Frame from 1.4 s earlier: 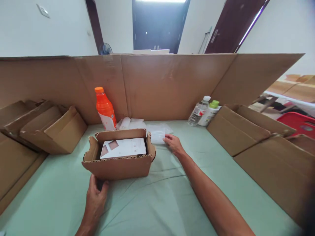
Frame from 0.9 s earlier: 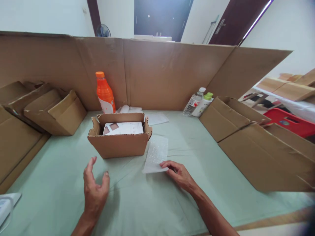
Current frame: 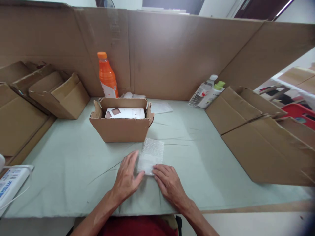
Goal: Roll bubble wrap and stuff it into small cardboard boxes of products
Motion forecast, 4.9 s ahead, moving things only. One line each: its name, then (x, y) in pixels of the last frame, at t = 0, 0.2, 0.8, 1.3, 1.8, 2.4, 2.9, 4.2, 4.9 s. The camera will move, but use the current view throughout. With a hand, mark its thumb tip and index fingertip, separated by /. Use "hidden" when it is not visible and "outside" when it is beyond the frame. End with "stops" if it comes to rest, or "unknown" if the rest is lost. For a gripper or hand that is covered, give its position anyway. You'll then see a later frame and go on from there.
small cardboard box with white product: (123, 121) (123, 121) (123, 121) (123, 121) (126, 122) (123, 124) (124, 122) (175, 145) (222, 116)
bubble wrap sheet: (151, 157) (149, 167) (146, 169) (141, 175) (116, 100) (106, 113) (102, 112) (152, 127) hidden
left hand: (140, 170)/(140, 152) (137, 181)/(144, 165) (133, 176)/(128, 159) (133, 174)/(128, 155) (109, 136)/(98, 125) (111, 139)/(101, 126) (108, 137)/(102, 127) (146, 151)/(144, 143) (142, 159)/(143, 154)
right hand: (156, 176)/(150, 173) (155, 179)/(150, 178) (150, 176)/(145, 171) (146, 177)/(145, 172) (122, 95)/(123, 96) (102, 109)/(103, 112) (101, 107)/(104, 107) (190, 164)/(189, 145) (213, 126)/(246, 126)

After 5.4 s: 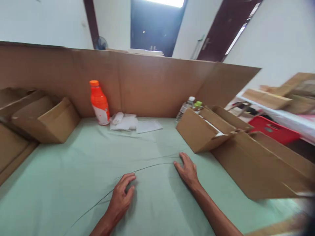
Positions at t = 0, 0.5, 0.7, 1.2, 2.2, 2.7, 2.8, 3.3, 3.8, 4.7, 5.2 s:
small cardboard box with red snack packets: (49, 121) (49, 121) (49, 121) (64, 129) (103, 152) (107, 149) (107, 148) (108, 145) (104, 145) stops
bubble wrap sheet: hidden hidden hidden hidden hidden hidden hidden (148, 145) (141, 174) (138, 189) (137, 187)
left hand: (132, 185)/(135, 179) (117, 205)/(127, 195) (56, 137)/(60, 126) (41, 137)/(47, 121) (87, 173)/(78, 162) (94, 166)/(87, 161) (94, 166)/(87, 160) (94, 164)/(84, 155) (118, 211)/(122, 187) (118, 221)/(125, 192) (118, 221)/(124, 191)
right hand: (174, 161)/(176, 153) (121, 172)/(117, 163) (116, 173)/(111, 164) (118, 170)/(114, 162) (128, 164)/(125, 153) (131, 134)/(127, 133) (129, 129)/(125, 126) (158, 149)/(156, 151) (152, 189)/(152, 190) (146, 202)/(140, 201) (151, 200)/(142, 198)

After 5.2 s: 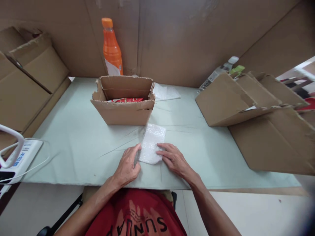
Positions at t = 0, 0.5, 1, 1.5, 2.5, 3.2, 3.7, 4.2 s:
bubble wrap sheet: (152, 144) (152, 144) (159, 139) (159, 146) (161, 140) (155, 146) (157, 142) (157, 143)
left hand: (135, 163)/(141, 144) (138, 161)/(142, 146) (145, 165)/(150, 166) (151, 173)/(156, 174) (146, 156)/(154, 144) (146, 155)/(152, 147) (148, 161)/(155, 152) (150, 153)/(153, 143)
right hand: (163, 156)/(155, 153) (166, 146)/(162, 149) (172, 113)/(168, 114) (163, 131)/(160, 125) (159, 167)/(156, 160) (164, 168)/(161, 161) (162, 160)/(157, 154) (162, 161)/(159, 154)

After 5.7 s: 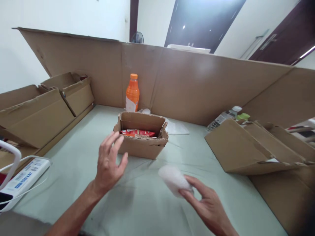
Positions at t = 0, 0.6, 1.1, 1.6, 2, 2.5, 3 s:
small cardboard box with red snack packets: (141, 136) (140, 138) (140, 134) (152, 148) (169, 180) outside (288, 208)
bubble wrap sheet: (175, 180) (136, 139) (138, 139) (152, 152) (164, 188) hidden hidden
left hand: (125, 155)/(127, 139) (119, 151)/(125, 144) (116, 147)/(105, 134) (131, 154)/(125, 141) (143, 177)/(136, 167) (166, 201)/(164, 185) (160, 215)/(163, 203)
right hand: (180, 187)/(179, 180) (145, 139)/(145, 142) (177, 132)/(175, 130) (170, 171)/(171, 162) outside/(217, 196) outside outside

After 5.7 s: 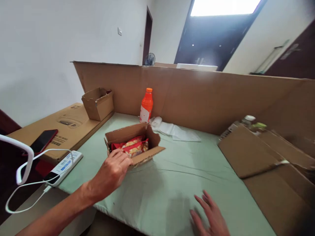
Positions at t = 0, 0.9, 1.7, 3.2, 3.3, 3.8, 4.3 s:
small cardboard box with red cookie packets: (133, 147) (153, 139) (150, 134) stops
bubble wrap sheet: hidden hidden (175, 130) (178, 162) (179, 162) (181, 168) (179, 180)
left hand: (126, 163)/(132, 167) (140, 151)/(134, 144) (139, 148)/(134, 143) unknown
right hand: (195, 213)/(194, 199) (168, 161)/(167, 149) (174, 123)/(172, 123) (186, 168)/(182, 163) (187, 169)/(183, 164) (182, 187)/(178, 184) (202, 150)/(198, 142)

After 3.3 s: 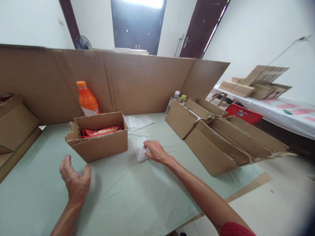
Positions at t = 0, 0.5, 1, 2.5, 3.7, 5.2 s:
bubble wrap sheet: (140, 149) (141, 156) (143, 168) (141, 202) (144, 154) (140, 165)
bubble wrap sheet: (141, 122) (141, 122) (141, 122) (139, 149) (141, 141) (140, 154)
left hand: (90, 165)/(72, 154) (132, 182)/(139, 170) (131, 189)/(138, 185) (130, 234)/(136, 233) (141, 166)/(145, 166) (134, 167)/(131, 154)
right hand: (147, 153)/(143, 149) (146, 174)/(142, 173) (155, 128)/(151, 122) (152, 169)/(150, 167) (146, 147)/(142, 147) (148, 173)/(141, 167)

